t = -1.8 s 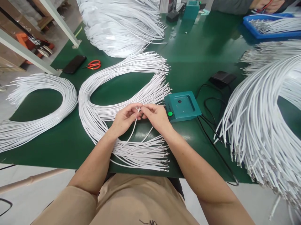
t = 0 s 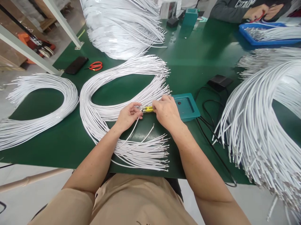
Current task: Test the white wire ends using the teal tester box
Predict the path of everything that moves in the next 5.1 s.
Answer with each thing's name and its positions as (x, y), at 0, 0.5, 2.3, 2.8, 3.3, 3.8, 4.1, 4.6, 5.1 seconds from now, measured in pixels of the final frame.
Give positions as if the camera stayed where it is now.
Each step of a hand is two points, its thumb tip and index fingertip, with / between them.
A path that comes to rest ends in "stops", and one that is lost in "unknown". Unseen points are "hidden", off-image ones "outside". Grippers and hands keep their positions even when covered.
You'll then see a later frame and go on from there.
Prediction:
small bunch of white wires: hidden hidden hidden hidden hidden (119, 118) (116, 121) (119, 123) (126, 118)
right hand: (157, 108)/(154, 109) (163, 101)/(163, 96) (206, 114)/(198, 116) (202, 113)/(196, 116) (203, 111)/(196, 113) (205, 112)/(196, 114) stops

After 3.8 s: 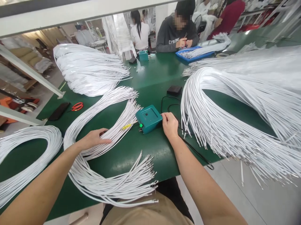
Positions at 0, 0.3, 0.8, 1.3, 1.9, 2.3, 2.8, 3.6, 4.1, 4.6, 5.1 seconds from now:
small bunch of white wires: (101, 142) (99, 146) (102, 147) (108, 141) (103, 135) (86, 136) (58, 146) (109, 138) (112, 137) stops
left hand: (111, 139)/(109, 133) (108, 130)/(104, 124) (114, 143)/(115, 140) (115, 141)/(117, 135) (113, 134)/(113, 133) (98, 131)/(100, 127) (58, 131)/(63, 123) (117, 125)/(117, 124) (121, 127)/(117, 127) (121, 127)/(116, 127) (122, 130)/(120, 128)
right hand: (163, 114)/(160, 117) (164, 114)/(161, 117) (164, 114)/(161, 117) (164, 115)/(162, 118) (164, 114)/(162, 118) (164, 114)/(162, 117) (161, 114)/(158, 114) (113, 120)/(115, 122) (115, 123)/(118, 123) (116, 121)/(120, 125) (115, 118)/(120, 125)

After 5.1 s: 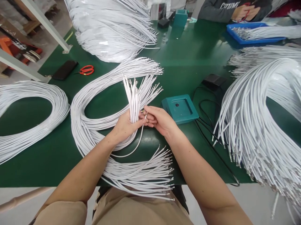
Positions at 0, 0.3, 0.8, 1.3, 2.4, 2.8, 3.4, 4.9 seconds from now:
small bunch of white wires: (134, 126) (132, 126) (131, 126) (131, 127) (129, 126) (130, 127) (132, 126) (125, 124)
left hand: (146, 121)/(142, 116) (145, 118)/(138, 114) (143, 117)/(137, 113) (143, 118)/(143, 107) (140, 116)/(139, 108) (141, 118)/(139, 109) (141, 119)/(140, 111) (132, 106)/(132, 105)
right hand: (144, 104)/(146, 114) (144, 105)/(145, 112) (142, 107)/(143, 112) (142, 111)/(144, 115) (148, 110)/(147, 110) (155, 112)/(151, 113) (162, 102)/(163, 95) (134, 129)/(138, 132)

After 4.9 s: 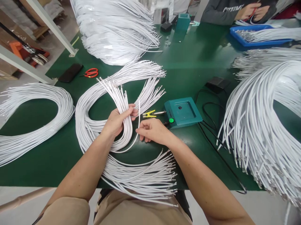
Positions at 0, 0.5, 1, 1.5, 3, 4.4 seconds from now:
small bunch of white wires: (127, 126) (130, 128) (131, 128) (134, 130) stops
single white wire: (134, 142) (136, 148) stops
left hand: (135, 109)/(135, 108) (143, 121)/(136, 116) (145, 122)/(138, 117) (149, 124)/(144, 122) (145, 123)/(144, 113) (144, 122)/(141, 113)
right hand: (136, 131)/(140, 135) (141, 115)/(143, 116) (143, 113)/(144, 117) (146, 108)/(145, 116) (143, 114)/(143, 118) (158, 110)/(158, 108)

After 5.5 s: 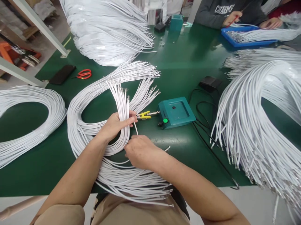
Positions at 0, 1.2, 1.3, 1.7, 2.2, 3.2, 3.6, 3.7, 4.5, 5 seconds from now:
single white wire: (137, 131) (132, 146) (132, 146) (132, 145) (132, 145) (132, 147) (134, 148) stops
left hand: (135, 119)/(135, 115) (139, 122)/(133, 119) (138, 122)/(133, 118) (139, 121)/(134, 120) (139, 120)/(133, 118) (138, 120)/(136, 108) (139, 123)/(140, 118) (139, 124)/(139, 121) (138, 122)/(136, 112) (138, 123)/(136, 113)
right hand: (126, 156)/(130, 156) (138, 109)/(141, 109) (134, 114)/(140, 115) (136, 111)/(140, 113) (138, 112)/(142, 119) (138, 111)/(138, 116) (140, 115)/(142, 119) (139, 112)/(139, 117) (151, 114)/(148, 117) (152, 113)/(149, 116)

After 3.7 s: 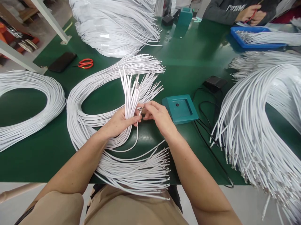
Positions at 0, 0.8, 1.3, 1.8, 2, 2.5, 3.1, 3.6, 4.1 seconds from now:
single white wire: hidden hidden hidden hidden hidden (136, 124) (135, 133) (132, 142) (131, 143)
left hand: (142, 119)/(142, 116) (140, 116)/(139, 107) (140, 118)/(138, 108) (139, 118)/(137, 109) (138, 116)/(136, 106) (138, 116)/(137, 110) (140, 118)/(140, 113) (139, 118)/(135, 112) (142, 120)/(136, 115)
right hand: (143, 107)/(142, 112) (154, 110)/(150, 112) (155, 109)/(151, 112) (164, 102)/(164, 94) (157, 102)/(156, 98) (128, 144)/(129, 145) (141, 109)/(141, 110) (136, 112)/(137, 116) (141, 107)/(141, 111)

